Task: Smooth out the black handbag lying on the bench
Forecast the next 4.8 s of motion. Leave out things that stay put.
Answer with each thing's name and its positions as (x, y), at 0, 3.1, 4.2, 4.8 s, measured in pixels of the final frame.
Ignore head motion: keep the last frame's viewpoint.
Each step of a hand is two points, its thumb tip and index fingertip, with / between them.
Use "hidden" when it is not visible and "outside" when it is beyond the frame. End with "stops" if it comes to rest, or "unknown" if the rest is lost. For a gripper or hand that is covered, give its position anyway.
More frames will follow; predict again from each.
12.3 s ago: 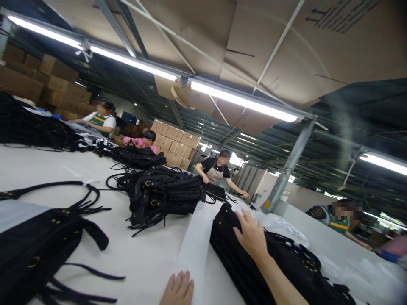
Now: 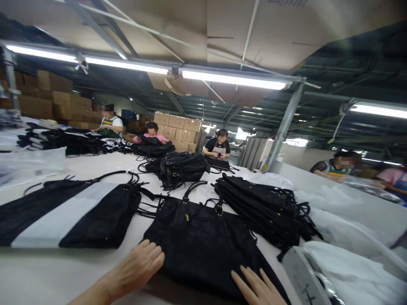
black handbag with gold hardware: (203, 246) (201, 240) (196, 237) (195, 238)
left hand: (155, 256)/(161, 260) outside/(202, 288) (249, 290)/(259, 266) outside/(268, 275)

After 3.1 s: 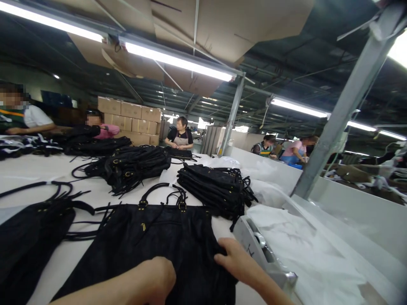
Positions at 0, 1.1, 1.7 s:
left hand: outside (205, 282)/(214, 252) outside/(221, 259)
right hand: (218, 259)/(220, 260) (223, 264)/(223, 282) (231, 297)/(229, 285)

